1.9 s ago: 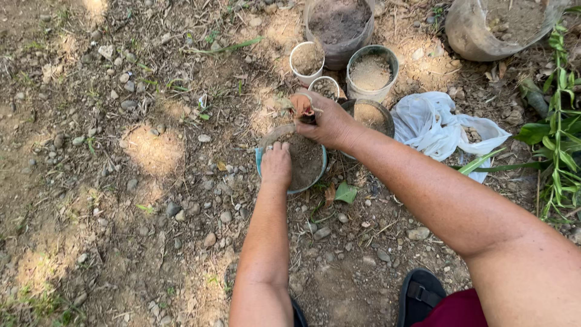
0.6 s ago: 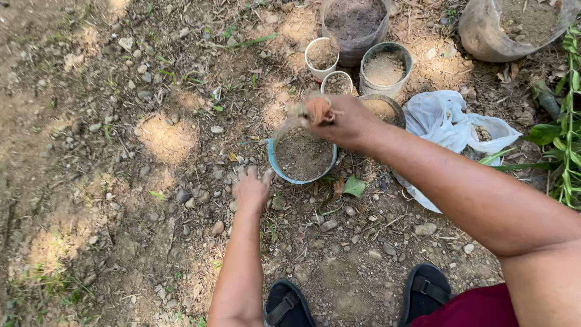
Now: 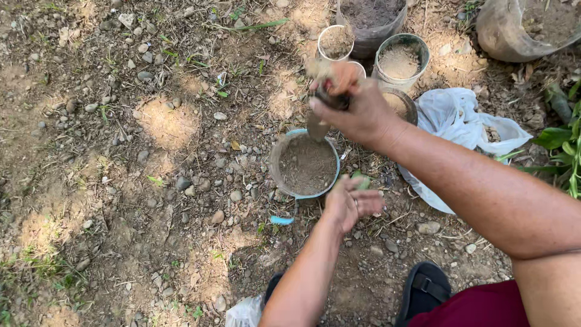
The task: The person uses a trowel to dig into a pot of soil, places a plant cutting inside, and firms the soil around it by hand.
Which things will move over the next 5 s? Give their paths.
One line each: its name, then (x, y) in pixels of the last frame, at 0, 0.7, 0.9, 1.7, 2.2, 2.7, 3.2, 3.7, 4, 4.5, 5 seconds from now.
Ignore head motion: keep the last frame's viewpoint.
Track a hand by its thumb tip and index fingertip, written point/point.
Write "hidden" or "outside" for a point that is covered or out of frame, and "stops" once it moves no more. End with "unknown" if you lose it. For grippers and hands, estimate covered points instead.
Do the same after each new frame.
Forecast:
trowel-like blade with black wrapped handle: (327, 103) (350, 120) (315, 149) (349, 119) (320, 139) (315, 144) (323, 123) (324, 119) (325, 115) stops
blue-rimmed plastic pot of soil: (305, 164) (312, 160) (300, 151) (314, 160) (304, 154) (301, 154) (310, 152) stops
left hand: (350, 180)/(363, 181) (300, 189)/(297, 180) (308, 179)/(310, 169) (286, 183)/(278, 167) (287, 178)/(269, 162) (286, 179)/(269, 161) (291, 156)/(274, 137) (316, 145)/(316, 135) (287, 142)/(288, 147) (333, 170)/(320, 138) (294, 144)/(298, 138)
right hand: (311, 107)/(315, 95) (341, 117)/(344, 111) (299, 153)/(300, 141) (342, 119)/(343, 112) (311, 141)/(313, 125) (301, 157)/(298, 137) (314, 131)/(318, 113) (311, 124)/(314, 99) (312, 119)/(322, 96) (314, 122)/(323, 93) (319, 123)/(324, 104)

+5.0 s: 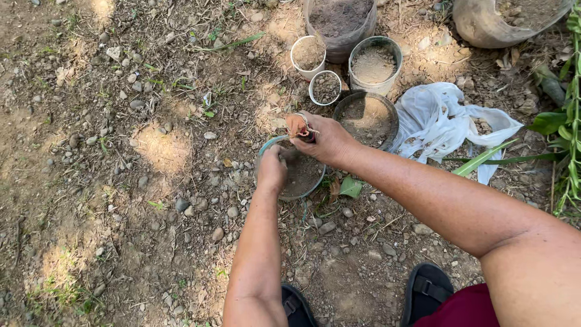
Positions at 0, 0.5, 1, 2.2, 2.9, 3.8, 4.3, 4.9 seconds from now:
trowel-like blade with black wrapped handle: (303, 135) (304, 140) (302, 132) (299, 129) (316, 138) (346, 145) (315, 140) (331, 140)
left hand: (280, 160)/(283, 153) (295, 160)/(297, 149) (291, 162)/(295, 157) (232, 183)/(232, 178) (318, 184)/(296, 152) (316, 173)/(280, 159) (303, 165)/(297, 160) (303, 165)/(282, 164)
right hand: (294, 142)/(298, 122) (294, 148)/(298, 122) (290, 140)/(300, 123) (288, 139)/(292, 118) (300, 143)/(308, 136) (348, 125)/(359, 119) (305, 142)/(310, 130) (324, 138)/(328, 132)

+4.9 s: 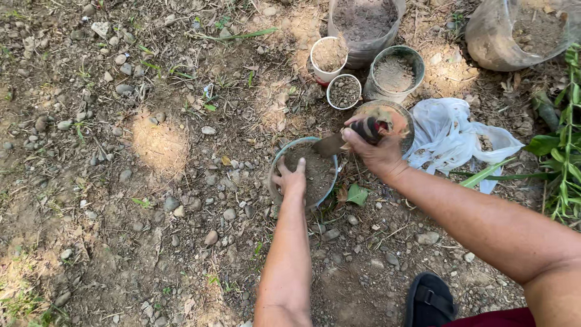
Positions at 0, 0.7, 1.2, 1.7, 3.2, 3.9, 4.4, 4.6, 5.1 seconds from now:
trowel-like blade with black wrapped handle: (350, 136) (319, 156) (329, 140) (348, 146) (321, 139) (304, 131) (292, 145) (302, 150) (338, 144)
left hand: (303, 161)/(280, 158) (290, 154)/(285, 153) (313, 171)/(279, 169) (319, 177)/(298, 165) (310, 182)/(299, 173) (284, 136)/(304, 121) (280, 141)/(284, 140) (286, 167)/(280, 163) (294, 206)/(283, 188)
right hand: (344, 134)/(347, 128) (310, 171)/(306, 147) (319, 143)/(326, 138) (344, 128)/(349, 129) (308, 148)/(315, 137) (292, 142)/(306, 119) (307, 168)/(295, 140) (305, 167)/(304, 143) (336, 157)/(333, 144)

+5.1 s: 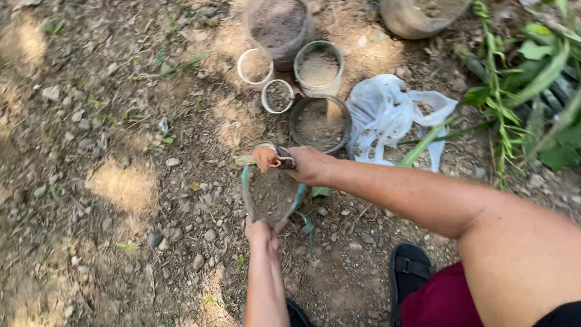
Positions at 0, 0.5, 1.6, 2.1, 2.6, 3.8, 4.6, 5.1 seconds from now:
trowel-like blade with black wrapped handle: (285, 159) (377, 108) (429, 36) (388, 57) outside (478, 22) (511, 54) (363, 75)
blue-rimmed plastic pot of soil: (273, 189) (387, 156) (392, 52) (368, 20) (377, 37) stops
wide clear plastic pot of soil: (425, 11) (425, 11) (425, 11) (425, 11) (425, 11) (440, 63) (448, 81) (321, 124)
left hand: (268, 223)/(256, 208) (353, 187)/(343, 160) (350, 80)/(347, 57) (348, 57)/(343, 28) (398, 45)/(408, 4) (434, 102)/(417, 79) (407, 125)/(396, 102) (292, 174)/(286, 156)
right hand: (285, 171)/(280, 160) (390, 127)/(378, 107) (414, 39)/(417, 28) (386, 49)/(383, 37) outside (459, 38)/(462, 40) (487, 68)/(491, 89) (350, 104)/(362, 120)

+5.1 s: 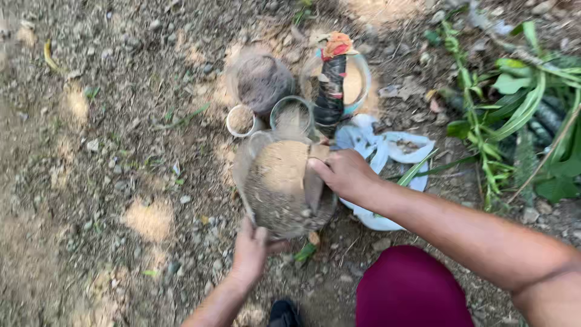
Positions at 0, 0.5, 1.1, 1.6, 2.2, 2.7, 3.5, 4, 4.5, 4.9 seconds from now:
trowel-like blade with black wrapped handle: (323, 134) (288, 160) (279, 231) (281, 211) (247, 205) (245, 197) (244, 202) (270, 228) (283, 207) (290, 212)
wide clear plastic pot of soil: (284, 184) (238, 203) (253, 216) (242, 212) (229, 217) stops
left hand: (264, 227)/(263, 207) (233, 232)/(226, 210) (251, 231)/(250, 210) (243, 219)/(240, 196) (278, 224)/(283, 212) (248, 211)/(250, 204) (250, 212)/(251, 207) (208, 212)/(198, 199) (266, 204)/(247, 182) (274, 209)/(267, 188)
right hand: (311, 164)/(328, 173) (275, 180)/(296, 187) (276, 237)/(282, 221) (283, 211)/(292, 198) (241, 206)/(248, 192) (238, 199)/(244, 186) (237, 209)/(241, 198) (268, 238)/(266, 227) (279, 217)/(282, 204) (285, 212)/(293, 203)

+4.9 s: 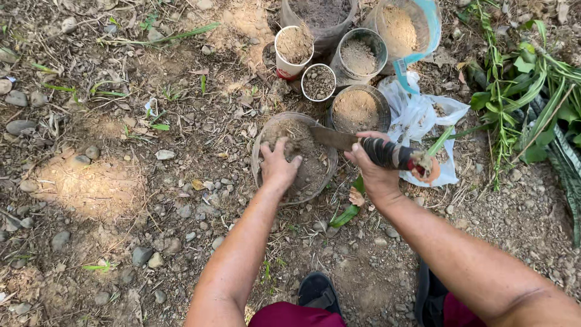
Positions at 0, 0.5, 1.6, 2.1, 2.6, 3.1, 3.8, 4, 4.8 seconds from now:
trowel-like blade with black wrapped handle: (360, 145) (335, 149) (379, 151) (352, 178) (372, 146) (367, 169) (368, 169) (373, 175) (391, 126)
left hand: (301, 159)/(287, 136) (291, 150)/(292, 135) (299, 157)/(271, 132) (288, 161)/(281, 132) (278, 151)/(269, 133) (289, 173)/(271, 151) (258, 185)/(261, 168) (259, 189)/(251, 180) (313, 181)/(312, 180)
right hand: (354, 146)/(362, 135) (330, 157)/(331, 143) (401, 172)/(387, 148) (358, 205)/(357, 171) (396, 160)/(398, 148) (378, 184)/(373, 163) (391, 197)/(379, 156) (391, 203)/(401, 171) (410, 132)/(396, 127)

